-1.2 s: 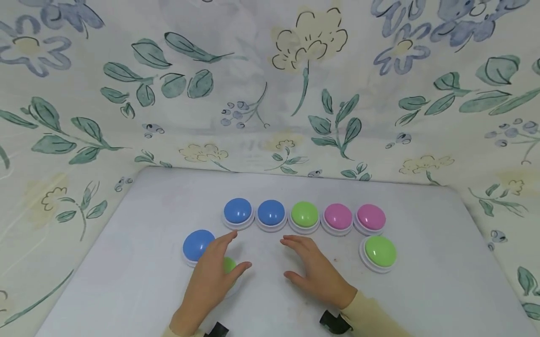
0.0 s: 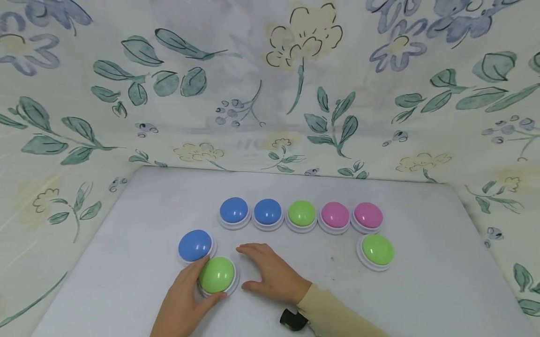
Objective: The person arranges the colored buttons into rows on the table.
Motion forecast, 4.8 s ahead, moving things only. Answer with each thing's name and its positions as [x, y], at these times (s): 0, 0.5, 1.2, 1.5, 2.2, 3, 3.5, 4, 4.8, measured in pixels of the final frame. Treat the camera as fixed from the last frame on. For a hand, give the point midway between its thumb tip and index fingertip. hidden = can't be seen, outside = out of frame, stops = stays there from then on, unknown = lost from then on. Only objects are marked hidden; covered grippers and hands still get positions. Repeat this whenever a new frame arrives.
green dome button: [218, 276] [218, 277] [227, 274] [236, 270] [261, 263] [287, 259] [303, 255] [318, 251] [335, 250]
left hand: [206, 271] [204, 275] [212, 272] [221, 270] [245, 262] [270, 257] [286, 252] [302, 247] [318, 247]
right hand: [228, 264] [220, 269] [225, 267] [235, 264] [257, 258] [284, 256] [299, 253] [313, 249] [327, 248]

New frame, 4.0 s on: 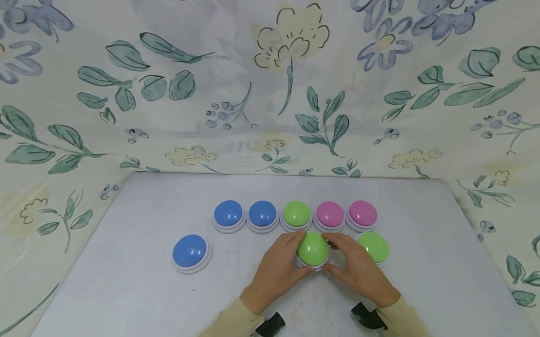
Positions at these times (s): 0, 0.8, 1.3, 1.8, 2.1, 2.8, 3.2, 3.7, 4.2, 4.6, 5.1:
green dome button: [313, 251] [330, 250] [335, 250] stops
left hand: [297, 248] [313, 247] [317, 247] [318, 247] [321, 248] [320, 248] [308, 247] [281, 246] [250, 246] [224, 248] [193, 247]
right hand: [308, 249] [322, 248] [326, 248] [327, 248] [328, 248] [328, 248] [322, 247] [306, 248] [277, 248] [255, 247] [227, 247]

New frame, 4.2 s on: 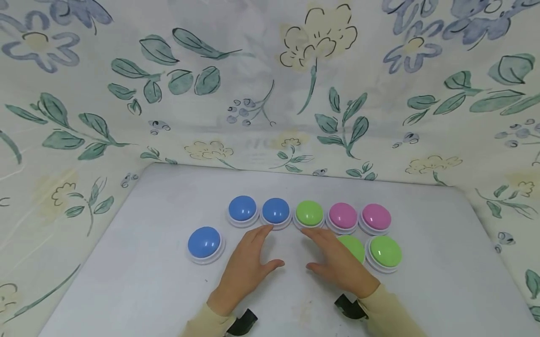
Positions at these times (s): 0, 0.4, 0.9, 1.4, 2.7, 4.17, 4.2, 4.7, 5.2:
blue dome button: [205, 243] [205, 243] [205, 243] [205, 243] [205, 244] [216, 243] [217, 243] [230, 245] [249, 244]
left hand: [264, 242] [239, 242] [209, 239] [195, 238] [190, 242] [200, 241] [201, 241] [214, 243] [233, 242]
right hand: [290, 245] [269, 243] [241, 241] [222, 239] [205, 240] [215, 238] [216, 238] [229, 241] [248, 240]

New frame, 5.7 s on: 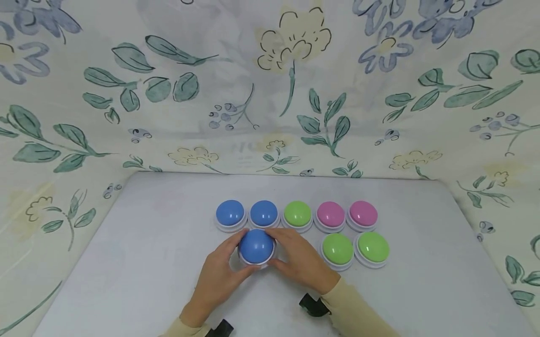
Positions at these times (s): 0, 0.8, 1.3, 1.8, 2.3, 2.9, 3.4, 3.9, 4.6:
blue dome button: [256, 248] [278, 247] [289, 245] [297, 247] stops
left hand: [240, 247] [262, 245] [273, 243] [280, 245] [283, 247] [282, 247] [284, 245] [274, 234] [242, 214]
right hand: [253, 245] [274, 244] [283, 241] [290, 244] [291, 244] [292, 244] [294, 243] [289, 237] [261, 220]

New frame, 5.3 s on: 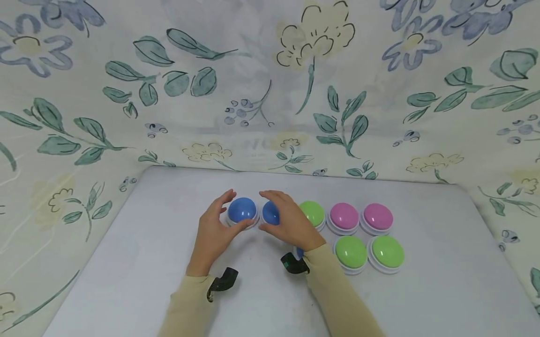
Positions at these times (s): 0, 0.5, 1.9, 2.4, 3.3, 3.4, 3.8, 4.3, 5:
blue dome button: [242, 212] [242, 212] [240, 211] [240, 210] [241, 212] [241, 212] [243, 216] [249, 220] [260, 231]
left hand: [230, 205] [226, 208] [222, 211] [222, 211] [223, 212] [222, 213] [224, 216] [230, 220] [241, 231]
right hand: [247, 209] [238, 210] [237, 209] [238, 209] [239, 212] [239, 212] [240, 216] [246, 221] [258, 231]

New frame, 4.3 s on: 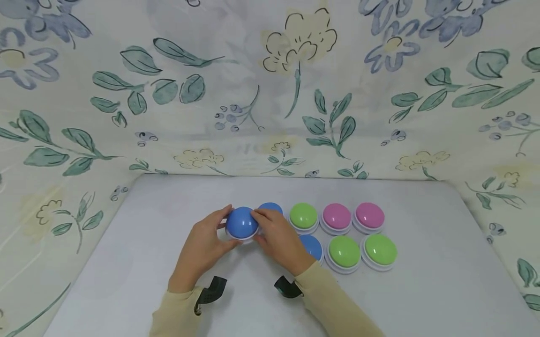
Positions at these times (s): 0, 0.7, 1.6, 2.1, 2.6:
blue dome button: [242, 224] [253, 235] [260, 246] [262, 250] [264, 251]
left hand: [223, 224] [234, 235] [240, 245] [243, 247] [244, 249]
right hand: [239, 225] [251, 235] [257, 244] [260, 247] [260, 248]

